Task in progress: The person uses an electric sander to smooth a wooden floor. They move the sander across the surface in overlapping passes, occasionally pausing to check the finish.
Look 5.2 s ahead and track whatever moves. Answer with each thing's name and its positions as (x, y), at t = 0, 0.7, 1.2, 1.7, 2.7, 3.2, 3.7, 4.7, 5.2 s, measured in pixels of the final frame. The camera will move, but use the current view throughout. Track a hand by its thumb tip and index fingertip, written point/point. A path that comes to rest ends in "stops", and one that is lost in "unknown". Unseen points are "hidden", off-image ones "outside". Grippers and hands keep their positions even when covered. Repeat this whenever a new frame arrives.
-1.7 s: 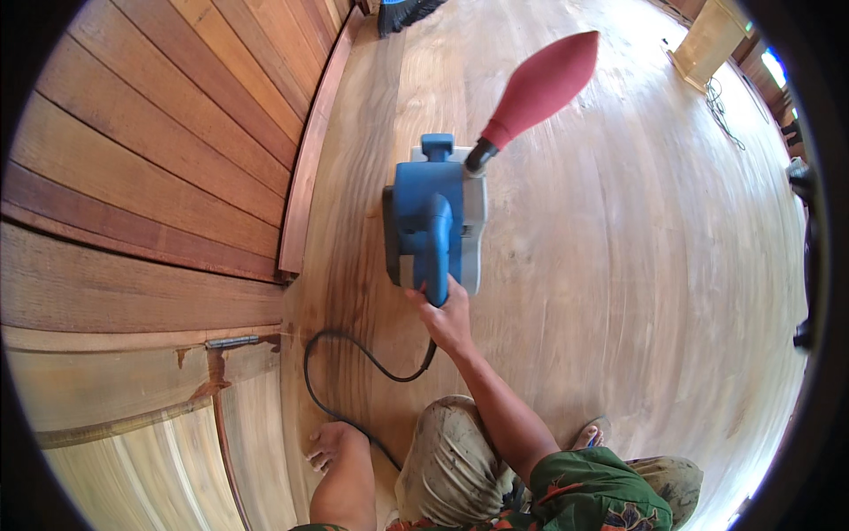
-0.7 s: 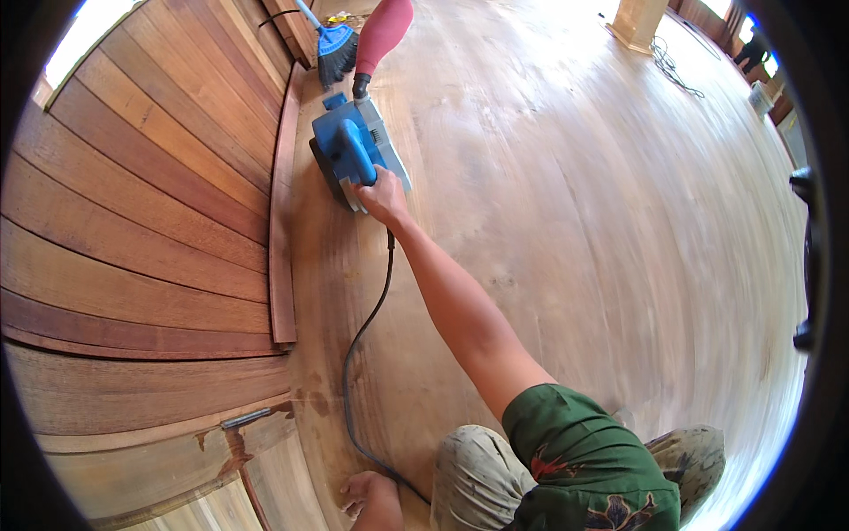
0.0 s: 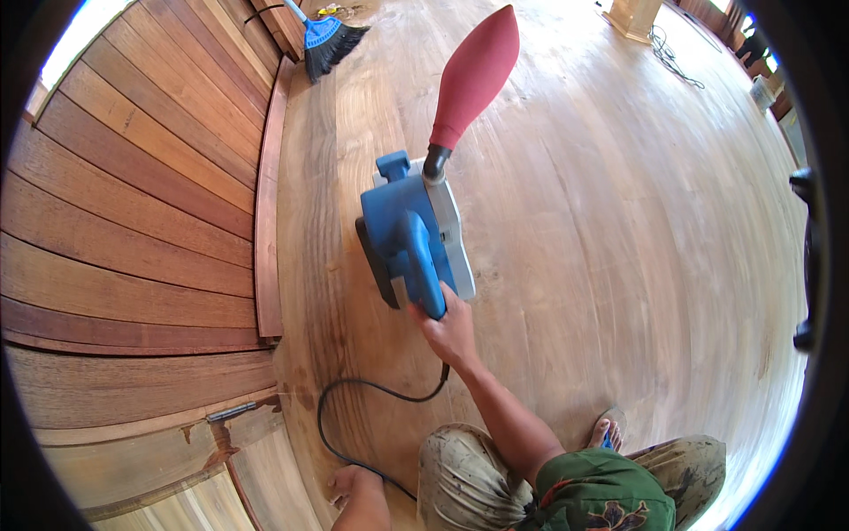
blue electric belt sander with red dust bag: (414, 235) (348, 99) (347, 105) (362, 114) (395, 162) (413, 79) (433, 90) (440, 121) (426, 140)
black power cord: (332, 385) (358, 321) (346, 335) (296, 277) (301, 300) (357, 247) (410, 236) (435, 246) (341, 246)
left hand: (341, 481)/(335, 500) (312, 476)/(316, 496) (295, 473)/(298, 494) (247, 426)/(251, 437) (402, 211)/(396, 218) (417, 105)/(409, 107) (446, 120)/(440, 124) (456, 157)/(452, 163) (437, 183)/(432, 190)
right hand: (414, 301)/(424, 301) (353, 126)/(362, 126) (347, 133)/(358, 132) (354, 162)/(368, 155) (413, 309)/(413, 272) (586, 386)/(604, 358) (545, 281)/(569, 248) (644, 300)/(661, 286) (619, 262)/(637, 247)

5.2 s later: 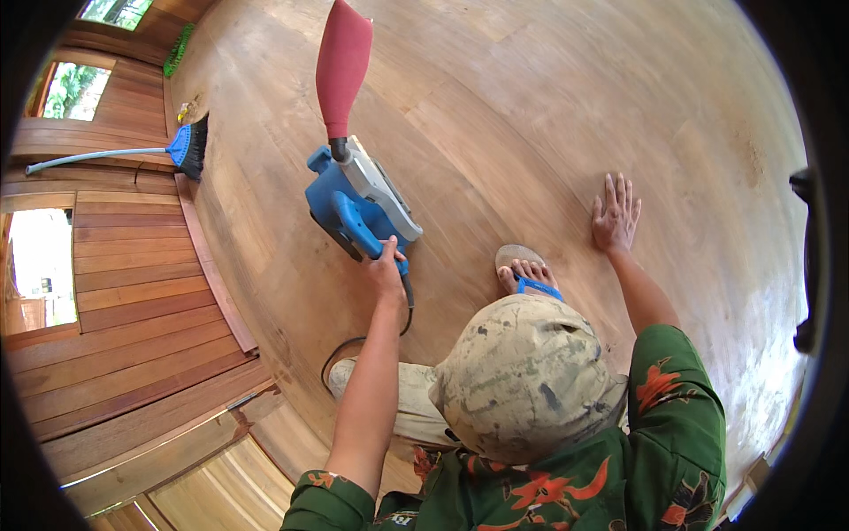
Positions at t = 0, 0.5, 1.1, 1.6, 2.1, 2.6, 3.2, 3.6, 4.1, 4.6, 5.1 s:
blue electric belt sander with red dust bag: (359, 203) (419, 225) (398, 225) (340, 208) (317, 196) (337, 143) (319, 132) (313, 147) (327, 187) (342, 241) (337, 189)
black power cord: (348, 342) (483, 334) (463, 337) (396, 307) (350, 335) (372, 299) (347, 306) (346, 317) (358, 342) (388, 361) (370, 342)
left hand: (393, 236)/(392, 245) (470, 263)/(466, 272) (443, 261)/(442, 268) (369, 237)/(362, 245) (335, 233)/(328, 240) (354, 164)/(351, 170) (333, 155)/(328, 161) (327, 175)/(322, 181) (342, 231)/(338, 238) (368, 299)/(364, 305) (355, 235)/(351, 247)
right hand: (601, 200)/(612, 175) (604, 180)/(614, 159) (599, 196)/(610, 173) (581, 226)/(595, 200) (565, 267)/(582, 236) (560, 267)/(578, 238) unknown

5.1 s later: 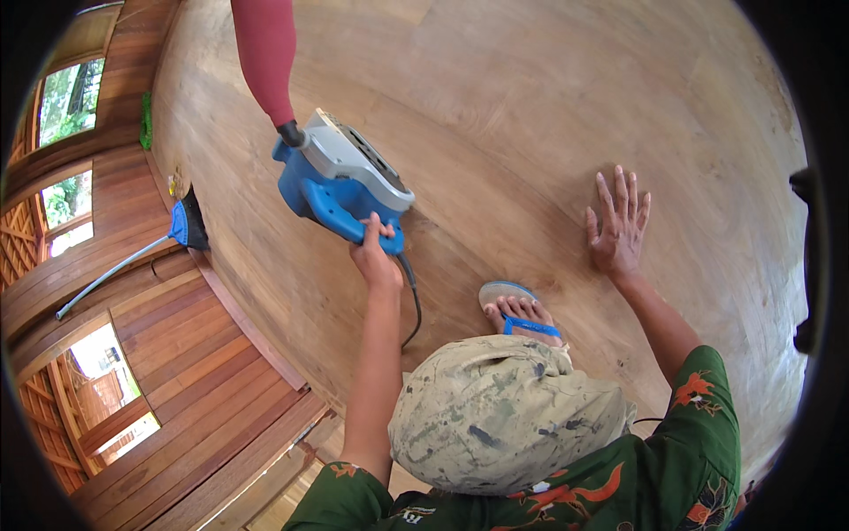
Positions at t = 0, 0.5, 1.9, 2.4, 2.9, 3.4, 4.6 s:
blue electric belt sander with red dust bag: (341, 179) (291, 141) (320, 170) (329, 150) (341, 122) (325, 105) (376, 78)
black power cord: (419, 312) (380, 296) (410, 294) (417, 276) (416, 247) (389, 243) (496, 212)
left hand: (373, 215)/(373, 227) (310, 162)/(310, 171) (352, 188)/(350, 196) (365, 161)/(363, 171) (379, 138)/(375, 146) (357, 127)/(354, 136) (513, 221)/(482, 191)

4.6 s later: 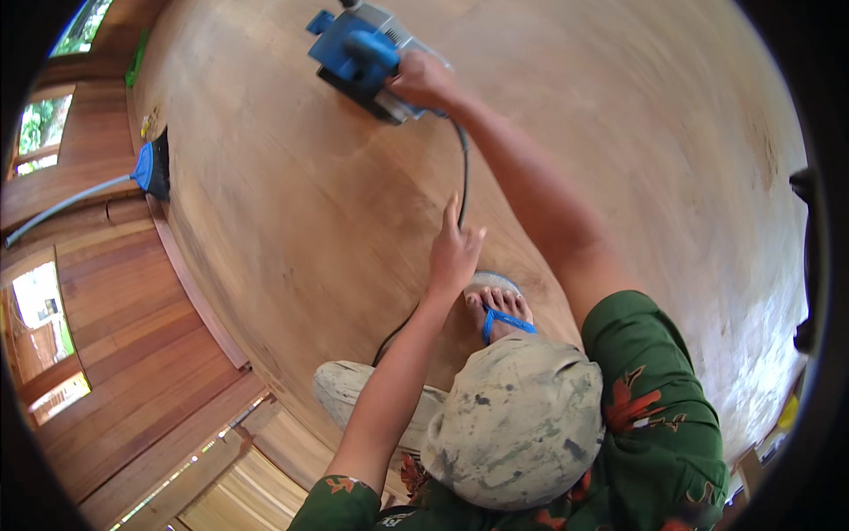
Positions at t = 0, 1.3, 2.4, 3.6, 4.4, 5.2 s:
blue electric belt sander with red dust bag: (371, 62) (593, 129) (412, 45) (604, 177) (395, 54) (441, 142)
black power cord: (462, 219) (492, 285) (482, 293) (466, 312) (549, 270) (420, 356)
left hand: (478, 231)/(451, 196) (448, 299)/(442, 296) (419, 433)/(427, 439) (459, 332)/(450, 328) (540, 404)/(542, 398) (415, 397)/(425, 382)
right hand: (391, 80)/(399, 75) (638, 188)/(638, 177) (438, 61)/(446, 62) (652, 257)/(651, 246) (432, 74)/(443, 77) (491, 177)/(495, 171)

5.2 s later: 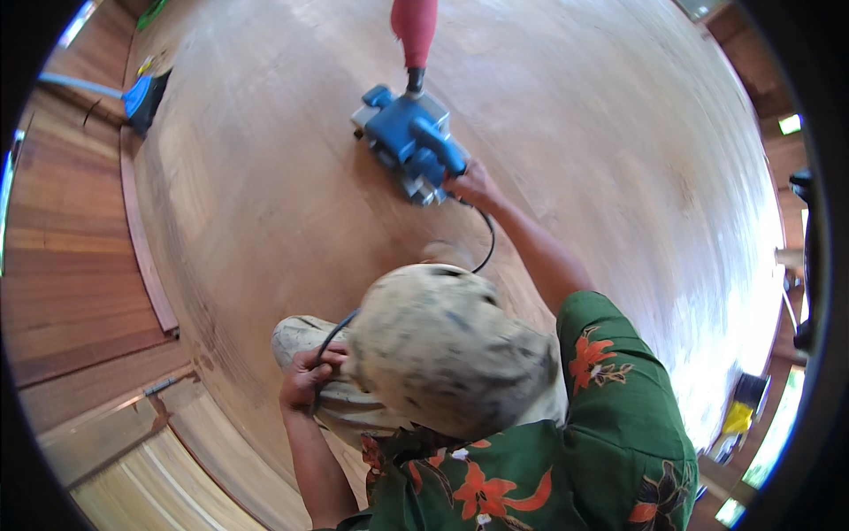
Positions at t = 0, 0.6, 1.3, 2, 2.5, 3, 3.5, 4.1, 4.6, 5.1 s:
blue electric belt sander with red dust bag: (409, 143) (478, 232) (373, 59) (349, 85) (389, 214) (367, 189) (350, 80) (380, 213) (383, 243) (315, 103)
black power cord: (338, 328) (528, 331) (378, 289) (359, 297) (335, 344) (355, 375) (333, 316) (333, 344) (336, 362) (328, 323)
left hand: (327, 366)/(338, 355) (288, 380)/(301, 365) (408, 466)/(431, 456) (391, 419)/(414, 410) (305, 391)/(320, 385) (320, 431)/(340, 428) (347, 455)/(368, 454) (292, 420)/(307, 416) (290, 410)/(307, 407) (323, 447)/(341, 446)
right hand: (443, 186)/(448, 182) (504, 294)/(506, 294) (384, 82)/(392, 86) (363, 114)/(371, 113) (408, 273)/(417, 266) (387, 249)/(396, 247) (345, 98)/(355, 104) (404, 292)/(418, 289) (408, 320)/(418, 312) (310, 117)/(325, 126)

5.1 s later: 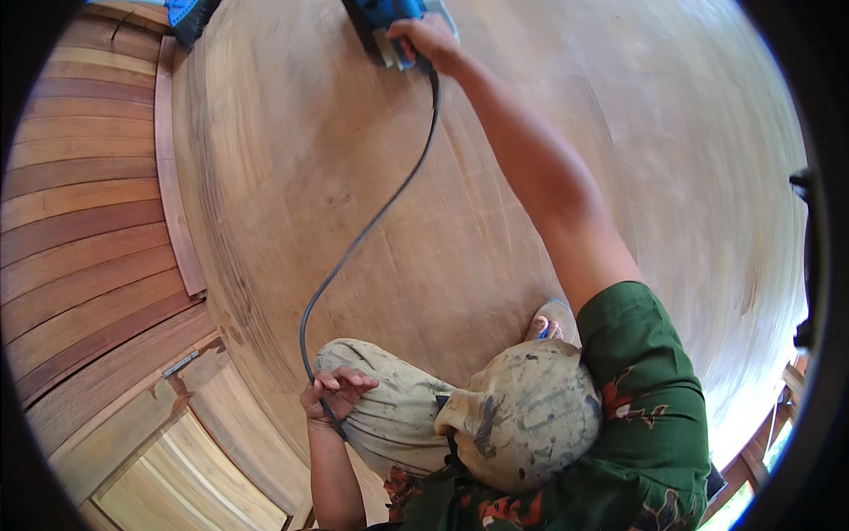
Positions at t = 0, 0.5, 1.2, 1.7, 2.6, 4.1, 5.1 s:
blue electric belt sander with red dust bag: (395, 19) (385, 30) (363, 52) (393, 126) (367, 91) (357, 48) (359, 63)
black power cord: (352, 250) (331, 230) (293, 207) (315, 239) (282, 245) (348, 263) (286, 200)
left hand: (311, 383)/(330, 387) (295, 363)/(314, 367) (259, 312)/(273, 303) (302, 301)/(291, 280) (376, 149)/(360, 144) (368, 72)/(358, 79) (382, 104)/(371, 108)
right hand: (387, 31)/(400, 44) (377, 48)/(391, 60) (341, 114)/(352, 118) (382, 209)/(395, 204) (356, 157)/(365, 149) (404, 272)/(402, 234) (441, 285)/(438, 276)

